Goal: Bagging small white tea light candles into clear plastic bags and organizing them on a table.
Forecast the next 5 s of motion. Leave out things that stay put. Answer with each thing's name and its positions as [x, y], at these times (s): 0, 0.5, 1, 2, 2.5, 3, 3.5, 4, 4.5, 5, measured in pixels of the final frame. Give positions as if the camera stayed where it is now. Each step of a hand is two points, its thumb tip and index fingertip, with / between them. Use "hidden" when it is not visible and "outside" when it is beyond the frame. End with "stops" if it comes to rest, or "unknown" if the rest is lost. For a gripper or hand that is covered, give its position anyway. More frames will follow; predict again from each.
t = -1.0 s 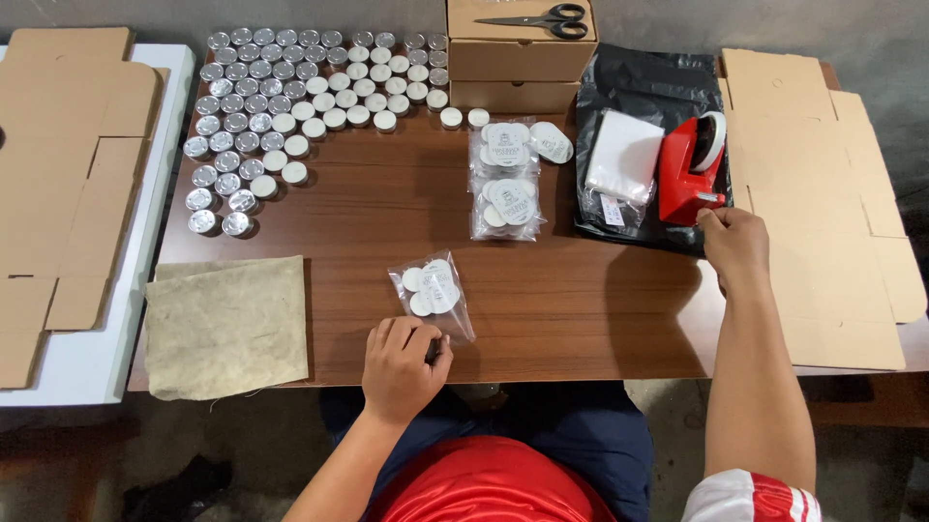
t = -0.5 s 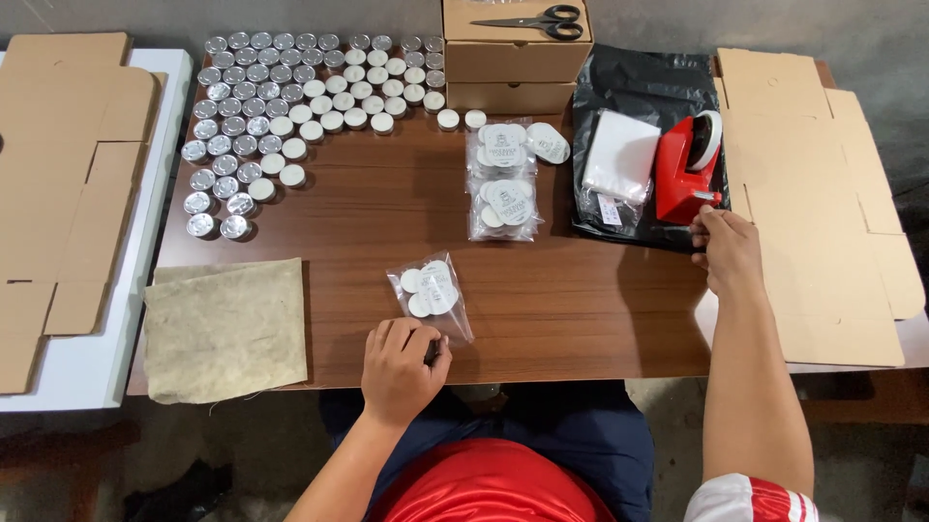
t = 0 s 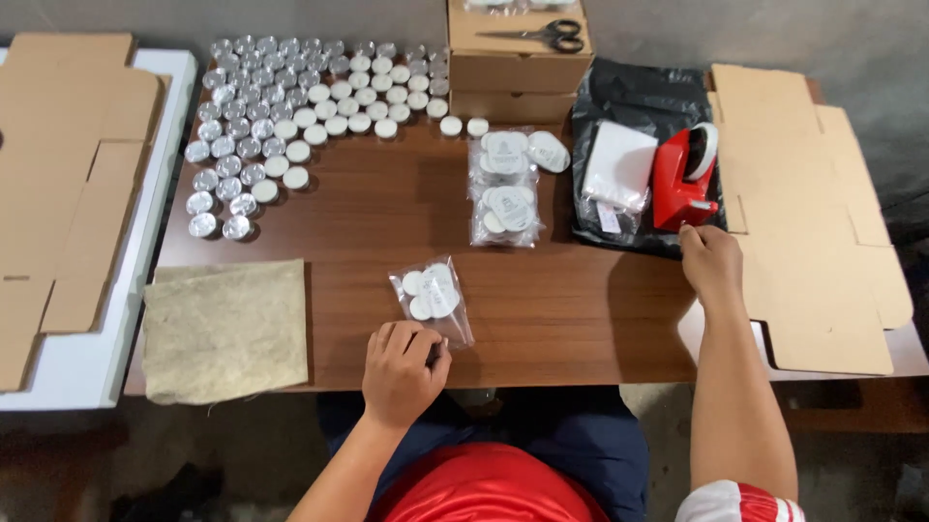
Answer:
clear plastic bag of four tea lights: [431, 296] [433, 298] [432, 299] [457, 326] [454, 323] [455, 328] [456, 335] [460, 337] [457, 327] [450, 316]
left hand: [437, 340]/[435, 345] [433, 359]/[431, 349] [421, 337]/[416, 347] [433, 304]/[430, 273] [428, 300]/[428, 280] [426, 317]/[432, 312] [422, 323]/[422, 323] [471, 382]/[455, 340] [467, 351]/[448, 346] [475, 361]/[460, 330]
right hand: [682, 236]/[680, 244] [484, 353]/[484, 302] [478, 331]/[464, 320] [480, 293]/[501, 243] [479, 298]/[494, 249] [491, 306]/[499, 257] [479, 318]/[487, 303] [478, 328]/[486, 309] [494, 334]/[484, 330] [471, 317]/[470, 329]

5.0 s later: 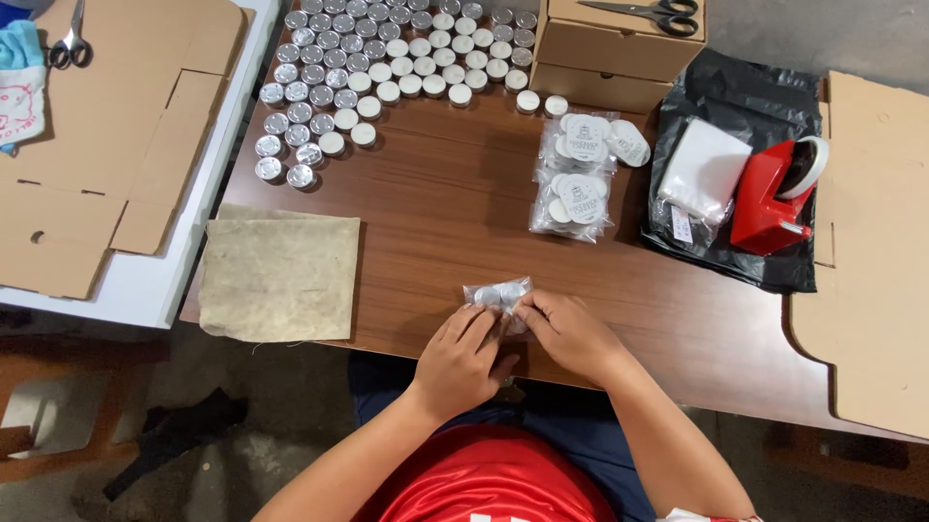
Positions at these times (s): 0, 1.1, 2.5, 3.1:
clear plastic bag of four tea lights: [499, 303] [501, 306] [518, 324] [572, 198]
left hand: [517, 354]/[507, 319] [512, 345]/[516, 320] [516, 348]/[504, 285] [509, 345]/[504, 315]
right hand: [522, 309]/[517, 320] [513, 298]/[533, 315] [521, 341]/[526, 311] [570, 227]/[571, 189]

